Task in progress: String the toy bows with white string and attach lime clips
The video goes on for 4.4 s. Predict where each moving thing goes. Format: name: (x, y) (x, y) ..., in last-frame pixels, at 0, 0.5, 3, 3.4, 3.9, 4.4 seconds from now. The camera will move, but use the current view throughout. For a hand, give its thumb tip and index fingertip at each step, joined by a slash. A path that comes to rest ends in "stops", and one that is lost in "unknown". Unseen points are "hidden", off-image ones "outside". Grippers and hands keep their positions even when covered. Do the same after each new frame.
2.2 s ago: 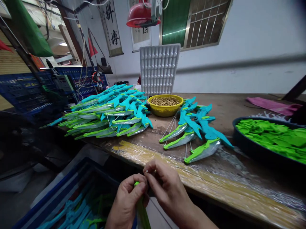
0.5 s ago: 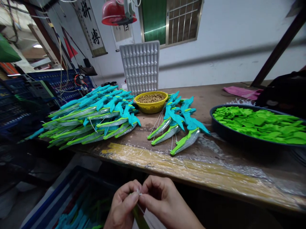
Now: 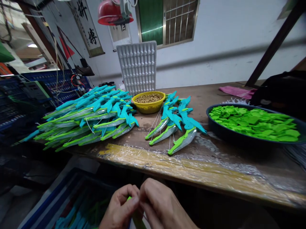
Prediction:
teal and lime toy bow: (138, 219) (140, 221) outside outside outside (205, 183)
lime plastic clip: hidden hidden hidden (250, 112) outside (253, 211)
white string: (141, 204) (143, 198) (192, 214) (184, 215) (162, 200) (157, 160)
left hand: (137, 197)/(135, 206) (144, 200)/(141, 207) (149, 198)/(148, 193) outside outside/(200, 226) (215, 190)/(190, 163)
right hand: (144, 201)/(145, 208) (148, 201)/(147, 200) (228, 125)/(231, 125) (247, 116)/(243, 114) outside/(257, 225) (261, 218)/(273, 217)

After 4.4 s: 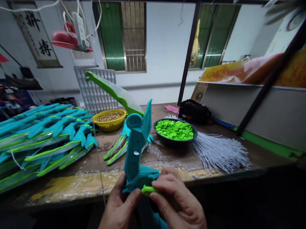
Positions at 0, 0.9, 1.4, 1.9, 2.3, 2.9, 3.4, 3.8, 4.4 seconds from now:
teal and lime toy bow: (138, 184) (133, 186) (124, 177) (113, 170) (106, 165) (123, 176) (124, 179) (117, 184) (115, 194)
lime plastic clip: (149, 190) (143, 188) (130, 185) hidden hidden hidden hidden hidden hidden
lime plastic clip: hidden hidden hidden hidden (171, 121) (128, 172) (124, 172) (120, 181) (112, 196)
white string: (101, 178) (85, 164) (87, 152) (114, 159) (132, 163) (150, 192) (153, 196) (152, 177) (154, 161)
right hand: (155, 193)/(154, 189) (145, 189)/(141, 175) (134, 186)/(131, 175) (164, 130)/(166, 130) (170, 119)/(169, 121) (122, 165)/(125, 173) (120, 161)/(121, 170) (121, 165)/(116, 166) (109, 204)/(112, 174)

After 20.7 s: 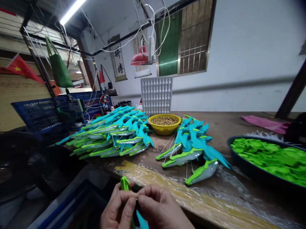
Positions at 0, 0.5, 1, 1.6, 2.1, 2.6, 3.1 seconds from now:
teal and lime toy bow: hidden hidden (126, 215) (141, 225) outside (157, 226) outside
white string: hidden (129, 205) (133, 206) (138, 206) (150, 196) (160, 189) outside
right hand: (136, 195)/(140, 200) (138, 198)/(136, 207) (134, 204)/(134, 221) (146, 205)/(143, 216) (153, 204)/(145, 203) (167, 173)/(168, 184) (160, 201)/(164, 203)

